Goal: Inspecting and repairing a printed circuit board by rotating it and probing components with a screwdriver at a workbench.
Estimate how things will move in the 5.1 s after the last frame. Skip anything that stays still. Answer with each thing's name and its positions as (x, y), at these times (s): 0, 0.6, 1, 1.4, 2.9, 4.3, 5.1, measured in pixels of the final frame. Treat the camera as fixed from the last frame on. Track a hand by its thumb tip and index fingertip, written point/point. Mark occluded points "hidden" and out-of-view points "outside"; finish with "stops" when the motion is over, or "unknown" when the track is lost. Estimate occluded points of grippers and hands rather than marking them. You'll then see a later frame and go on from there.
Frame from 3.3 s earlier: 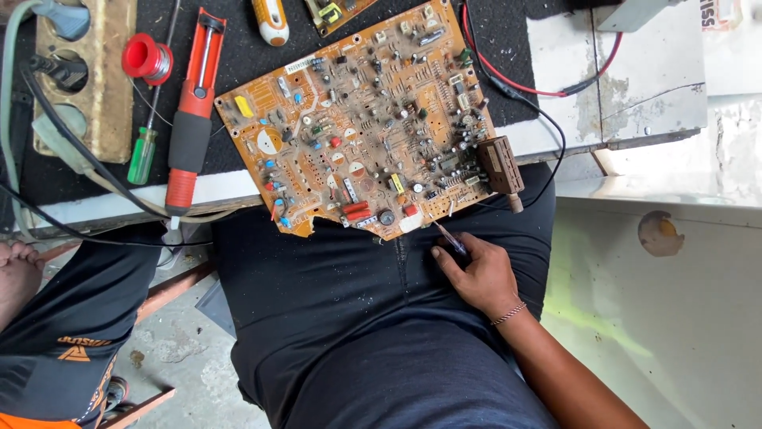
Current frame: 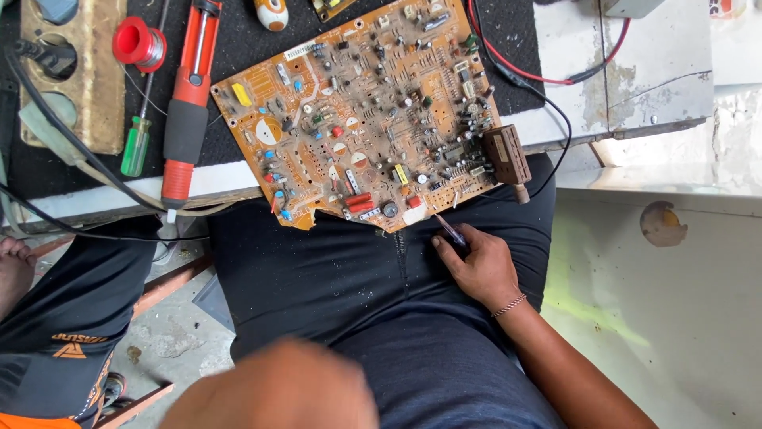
right hand: (440, 242)/(450, 244) (437, 242)/(458, 253) (437, 243)/(454, 250) (437, 242)/(454, 250) (438, 242)/(450, 246) (435, 248)/(462, 257) (436, 242)/(450, 246)

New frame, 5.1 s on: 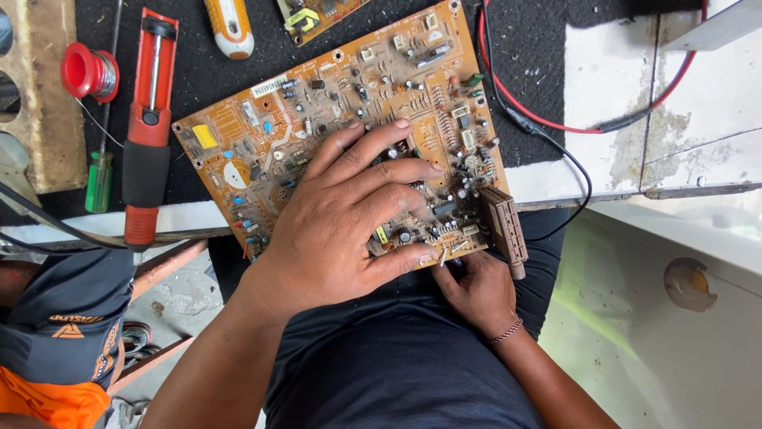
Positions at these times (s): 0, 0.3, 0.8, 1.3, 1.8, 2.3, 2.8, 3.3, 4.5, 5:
large brown circuit board: (342, 143) (342, 142) (339, 142) (342, 142) (352, 157) stops
purple-handled screwdriver: hidden hidden hidden hidden (442, 263) (446, 260) (443, 250) (427, 266) (408, 327) (597, 298)
left hand: (438, 250)/(416, 211) (437, 245)/(417, 213) (438, 245)/(415, 216) (435, 246)/(418, 222) (379, 237)/(391, 196) (257, 343)/(243, 363) (320, 252)/(328, 247) (283, 291)/(285, 253) (218, 159)/(217, 174) (240, 224)/(230, 210)
right hand: (435, 261)/(450, 264) (436, 261)/(450, 262) (435, 262)/(452, 267) (435, 263)/(454, 269) (424, 266)/(445, 274) (427, 268)/(446, 279) (421, 265)/(436, 264) (410, 286)/(430, 287) (403, 336)/(414, 335) (520, 282)/(552, 264)

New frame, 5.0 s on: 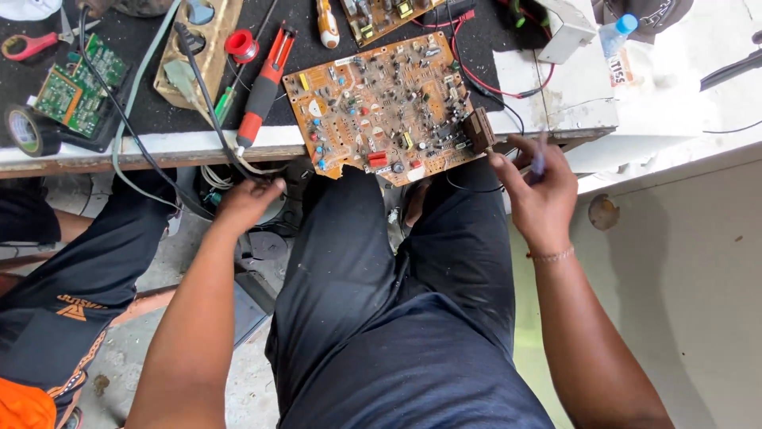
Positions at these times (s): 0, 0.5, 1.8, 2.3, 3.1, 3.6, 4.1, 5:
large brown circuit board: (383, 110) (383, 109) outside outside hidden hidden hidden hidden
purple-handled screwdriver: (539, 155) (505, 120) hidden outside (523, 53) (468, 75) (465, 63) (450, 51)
power supply board with yellow transformer: (387, 14) (387, 14) (387, 14) outside (406, 31) (354, 48) stops
left hand: (285, 182)/(266, 191) (300, 238)/(295, 215) (330, 197)/(312, 185) (332, 199)/(310, 196) (332, 223)/(324, 191) (323, 64)/(314, 44) (336, 75)/(320, 58) (328, 72)/(318, 43)
right hand: (496, 158)/(511, 145) (476, 130)/(498, 147) outside outside (489, 68)/(491, 75) (436, 93)/(445, 82) (438, 76)/(448, 56) (441, 59)/(444, 34)

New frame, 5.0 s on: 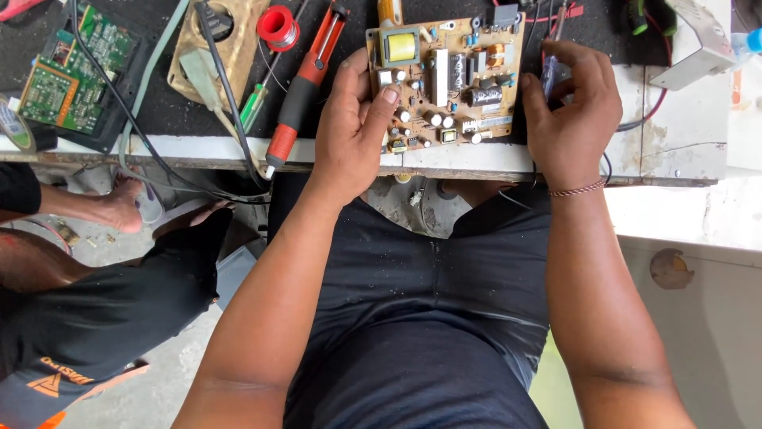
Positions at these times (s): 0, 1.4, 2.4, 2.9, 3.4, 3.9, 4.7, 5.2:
left hand: (392, 92)/(382, 47) (392, 114)/(381, 47) stops
right hand: (532, 77)/(547, 50) (500, 108)/(506, 111) (499, 108)/(508, 109) (502, 108)/(509, 108) stops

